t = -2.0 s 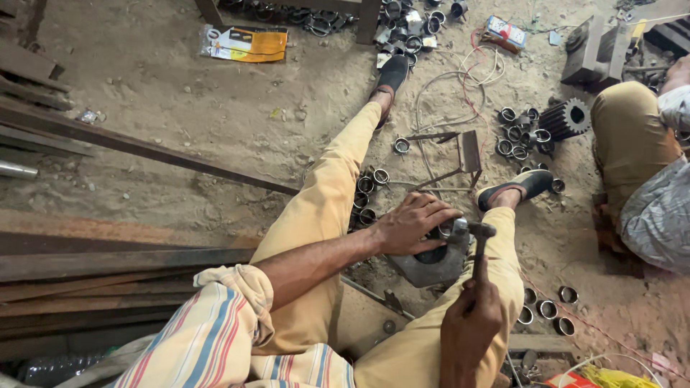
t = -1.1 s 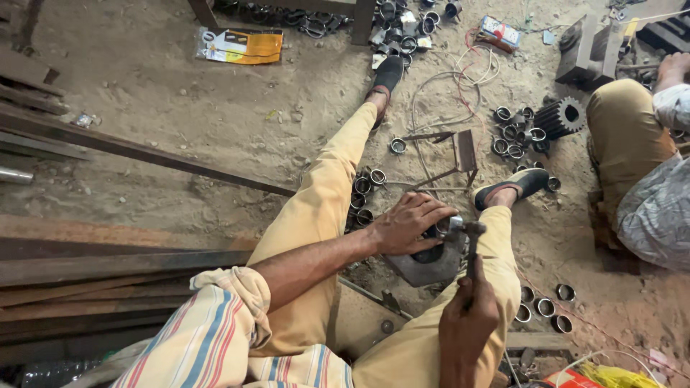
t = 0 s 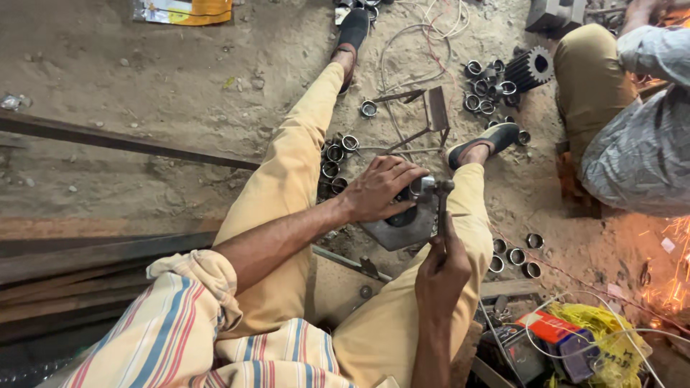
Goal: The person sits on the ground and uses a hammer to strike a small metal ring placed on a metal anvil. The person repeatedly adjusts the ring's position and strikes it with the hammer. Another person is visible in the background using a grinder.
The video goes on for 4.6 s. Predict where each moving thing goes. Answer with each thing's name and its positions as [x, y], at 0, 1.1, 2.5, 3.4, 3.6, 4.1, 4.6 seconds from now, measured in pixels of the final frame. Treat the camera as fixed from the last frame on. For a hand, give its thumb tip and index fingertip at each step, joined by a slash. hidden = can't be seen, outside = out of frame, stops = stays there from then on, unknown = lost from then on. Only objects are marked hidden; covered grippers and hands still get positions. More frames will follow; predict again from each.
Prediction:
ball-peen hammer: [442, 208] [457, 209] [456, 206] [452, 202] [457, 208] [447, 204] [462, 206]
small metal ring: [420, 188] [425, 185] [405, 184] [418, 184] stops
right hand: [444, 242]/[450, 215] [449, 246]/[466, 213] [450, 241]/[462, 211] [445, 245]/[453, 215] [450, 243]/[452, 222] [440, 244]/[454, 209] [450, 243]/[465, 212]

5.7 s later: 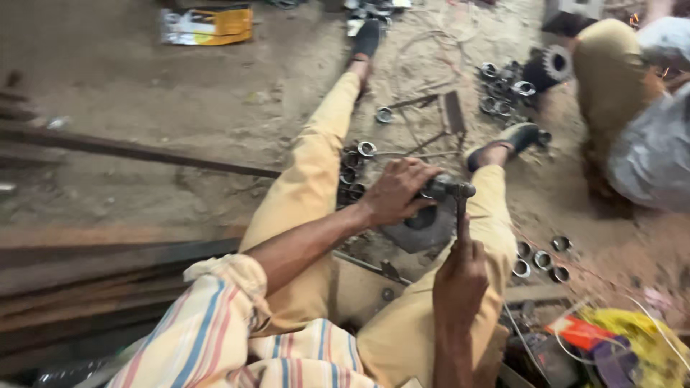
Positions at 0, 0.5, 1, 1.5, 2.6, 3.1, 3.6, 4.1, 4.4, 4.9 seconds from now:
left hand: [433, 205]/[439, 168] [429, 214]/[441, 177] stops

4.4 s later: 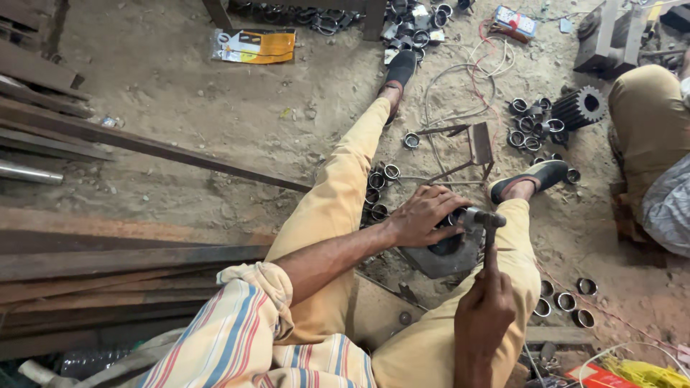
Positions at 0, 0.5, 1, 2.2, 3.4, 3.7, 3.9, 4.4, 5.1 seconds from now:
ball-peen hammer: [489, 239] [487, 238] [490, 240] [490, 245] [491, 253] [497, 252] [496, 250] [490, 253] [494, 244]
left hand: [461, 233]/[471, 202] [457, 235]/[472, 204] [457, 235]/[473, 204] [450, 242]/[471, 211] [457, 235]/[482, 206] [460, 234]/[485, 204] [460, 236]/[485, 204] [459, 233]/[483, 200] [461, 235]/[482, 200]

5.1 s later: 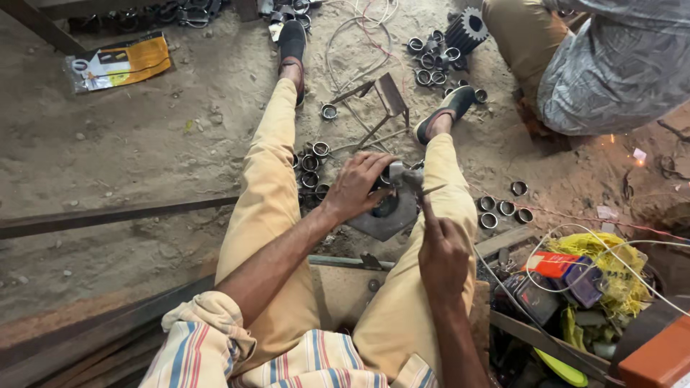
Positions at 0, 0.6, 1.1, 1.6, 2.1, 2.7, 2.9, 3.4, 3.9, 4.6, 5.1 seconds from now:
ball-peen hammer: [418, 192] [419, 194] [413, 195] [416, 197] [423, 193] [440, 176] [439, 173] [427, 188] [400, 198] [407, 200] [419, 187]
small metal ring: [388, 176] [391, 176] [384, 180] [383, 177] [383, 178] [379, 179] [379, 180] [359, 149] [356, 143] [373, 168] [387, 173]
left hand: [390, 193]/[396, 155] [386, 194]/[397, 156] [380, 198]/[397, 161] [387, 195]/[391, 156] [386, 193]/[391, 159] [383, 195]/[389, 160] [383, 194]/[390, 160] [341, 153]/[361, 133] [354, 152]/[355, 124] [385, 182]/[378, 139] [386, 190]/[395, 156]
right hand: [429, 226]/[428, 198] [427, 225]/[424, 198] [424, 234]/[420, 199] [427, 237]/[422, 200] [430, 221]/[429, 193] [442, 207]/[439, 171] [442, 203]/[439, 168] [433, 221]/[431, 188] [409, 226]/[405, 197] [415, 224]/[413, 198] [424, 212]/[425, 191]

